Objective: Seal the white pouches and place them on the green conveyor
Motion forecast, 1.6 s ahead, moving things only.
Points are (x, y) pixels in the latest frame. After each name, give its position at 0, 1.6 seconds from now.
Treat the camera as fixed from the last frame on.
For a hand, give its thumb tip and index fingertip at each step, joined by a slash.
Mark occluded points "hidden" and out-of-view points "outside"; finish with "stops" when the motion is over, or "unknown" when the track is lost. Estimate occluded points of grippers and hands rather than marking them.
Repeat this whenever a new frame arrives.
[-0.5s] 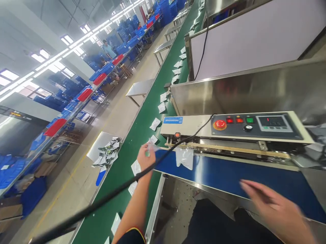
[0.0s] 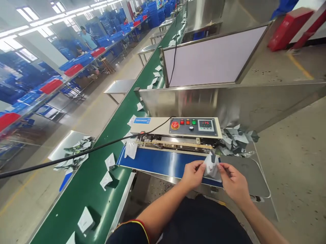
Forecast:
white pouch: (212, 166) (156, 155)
left hand: (205, 163)/(208, 163) (113, 151)/(114, 154)

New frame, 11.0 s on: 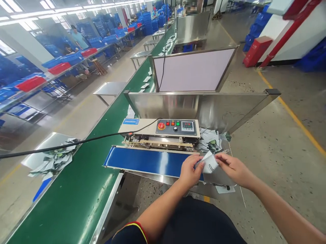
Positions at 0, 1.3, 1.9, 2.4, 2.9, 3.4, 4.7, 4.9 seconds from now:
white pouch: (209, 163) (170, 154) (144, 152) (144, 152) (144, 152) hidden hidden hidden
white pouch: hidden hidden (197, 151) (189, 155) (189, 155) (165, 148) (112, 143) (112, 143)
white pouch: hidden hidden hidden hidden hidden hidden (176, 152) (160, 149)
left hand: (205, 163)/(205, 157) (174, 155)/(174, 153) (203, 161)/(207, 167) (195, 151)/(193, 155) (196, 153)/(194, 155) (185, 158)/(185, 156) (177, 153)/(178, 153) (181, 158)/(182, 155)
right hand: (214, 159)/(212, 161) (216, 141)/(217, 142) (214, 163)/(213, 166) (205, 155)/(206, 157) (205, 154)/(207, 157) (215, 142)/(214, 145) (208, 151)/(207, 149) (212, 147)/(210, 148)

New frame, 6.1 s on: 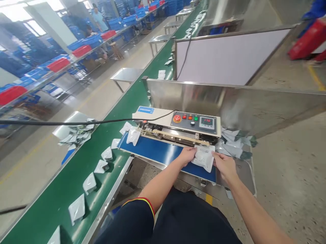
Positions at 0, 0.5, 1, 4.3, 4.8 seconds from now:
white pouch: (204, 157) (182, 152) (182, 152) hidden hidden
bunch of white pouches: hidden hidden hidden (105, 175) (94, 182)
bunch of white pouches: hidden hidden hidden (122, 140) (108, 173)
left hand: (200, 147)/(200, 153) (115, 147)/(115, 147) (117, 156)/(116, 155) (104, 174)/(108, 174) unknown

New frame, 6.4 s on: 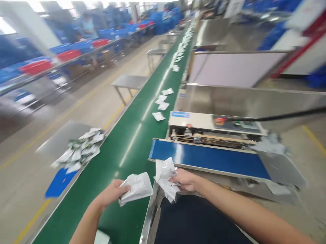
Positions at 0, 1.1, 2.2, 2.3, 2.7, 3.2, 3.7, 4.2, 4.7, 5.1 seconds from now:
bunch of white pouches: (166, 178) (262, 126) hidden hidden hidden hidden hidden hidden hidden hidden
white pouch: hidden hidden (309, 156) (307, 156) (280, 152) (241, 148) (189, 131) stops
white pouch: hidden hidden hidden hidden hidden hidden (312, 157) (281, 157) (248, 151) (228, 145)
white pouch: hidden hidden hidden hidden hidden hidden hidden hidden (298, 138) (309, 142)
right hand: (168, 184)/(167, 177) (260, 132)/(263, 133) (296, 159)/(283, 162) (291, 160)/(281, 162) (268, 153)/(267, 157) (286, 136)/(280, 134) (317, 151)/(303, 160) (282, 155)/(280, 161) (275, 140)/(272, 141) (296, 147)/(304, 153)

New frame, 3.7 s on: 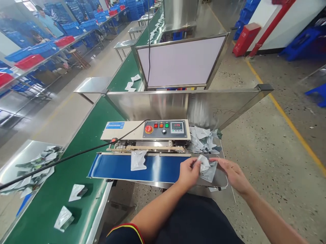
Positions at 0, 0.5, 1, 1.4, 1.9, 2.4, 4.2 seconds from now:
white pouch: (207, 168) (199, 164) (171, 161) (150, 159) (150, 159) (150, 159) hidden
white pouch: hidden hidden (212, 143) (206, 153) (206, 172) (196, 163) (107, 159)
left hand: (202, 160)/(204, 161) (191, 154)/(191, 160) (162, 157)/(162, 157) (197, 165)/(195, 156) (203, 173)/(207, 170) (189, 155)/(190, 159) (170, 158)/(171, 159)
right hand: (213, 161)/(211, 167) (203, 160)/(206, 164) (205, 143)/(206, 142) (210, 153)/(216, 158) (213, 166)/(214, 172) (199, 157)/(202, 162) (190, 158)/(191, 163)

